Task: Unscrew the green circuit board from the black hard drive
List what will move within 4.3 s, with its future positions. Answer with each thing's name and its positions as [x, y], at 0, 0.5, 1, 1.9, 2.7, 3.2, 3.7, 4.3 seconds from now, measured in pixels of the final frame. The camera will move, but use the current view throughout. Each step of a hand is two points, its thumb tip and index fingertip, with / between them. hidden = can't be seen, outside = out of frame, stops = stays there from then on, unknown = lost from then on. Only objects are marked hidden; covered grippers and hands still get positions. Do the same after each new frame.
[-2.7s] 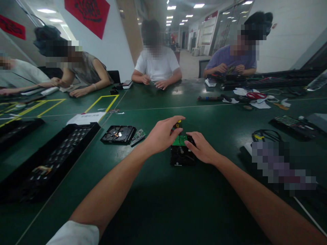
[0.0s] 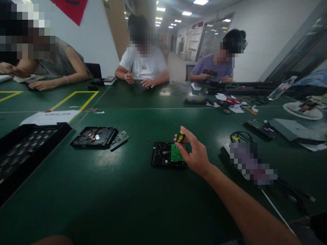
black hard drive with green circuit board: [169, 154] [169, 154] [169, 154] [170, 156] [171, 155] [170, 149] [170, 146] [169, 147]
yellow and black screwdriver: [180, 139] [179, 139] [182, 138] [179, 137] [177, 135] [178, 133] [177, 127] [177, 128]
right hand: [178, 144]/[180, 125] [178, 144]/[180, 126] [180, 141]/[181, 127] [178, 129]/[176, 130] [179, 128]/[177, 130] [178, 123]/[175, 127] [177, 120]/[174, 123] [174, 125]/[177, 124]

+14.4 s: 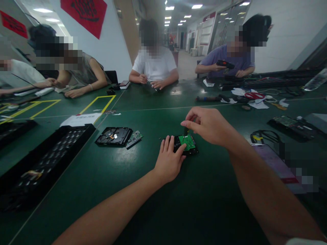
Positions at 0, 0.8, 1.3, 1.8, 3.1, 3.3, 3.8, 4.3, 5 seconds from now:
right hand: [183, 123]/[187, 123] [186, 120]/[184, 120] [183, 123]/[187, 123] [185, 123]/[184, 122] [188, 120]/[183, 121] [188, 121]/[182, 121] [192, 122]/[183, 119] [185, 122]/[186, 120] [189, 119]/[183, 120]

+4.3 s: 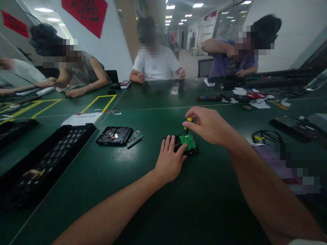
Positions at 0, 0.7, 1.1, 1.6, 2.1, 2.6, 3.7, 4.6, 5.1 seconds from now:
left hand: [184, 155]/[186, 144] [184, 155]/[186, 144] [184, 155]/[186, 144] [184, 155]/[186, 144] [184, 155]/[186, 144] [184, 155]/[186, 144] [184, 155]/[186, 144] [184, 155]/[179, 142] [184, 156]/[178, 138]
right hand: [186, 122]/[187, 119] [189, 119]/[183, 120] [182, 124]/[188, 122] [184, 120]/[182, 124] [189, 120]/[183, 121] [185, 122]/[184, 120] [181, 120]/[180, 121] [180, 119]/[180, 124] [182, 119]/[181, 124]

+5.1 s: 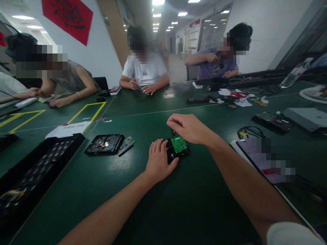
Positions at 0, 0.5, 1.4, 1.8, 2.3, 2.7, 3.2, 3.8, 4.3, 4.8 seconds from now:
black hard drive with green circuit board: [173, 149] [179, 158] [185, 161] [186, 159] stops
yellow and black screwdriver: [173, 130] [176, 133] [199, 138] [196, 140] [198, 140] [194, 141] [194, 141] [193, 140] [196, 140] [189, 139]
left hand: [176, 157]/[169, 141] [183, 173]/[178, 149] [186, 185]/[183, 150] [192, 179]/[184, 148] [190, 176]/[182, 149] [190, 176]/[182, 149] unknown
right hand: [168, 122]/[169, 127] [171, 124]/[171, 128] [207, 125]/[197, 134] [202, 129]/[196, 133] [206, 127]/[196, 138] [198, 131]/[193, 135] [201, 130]/[195, 135] [200, 129]/[193, 134] [204, 128]/[195, 136] [192, 128]/[190, 132]

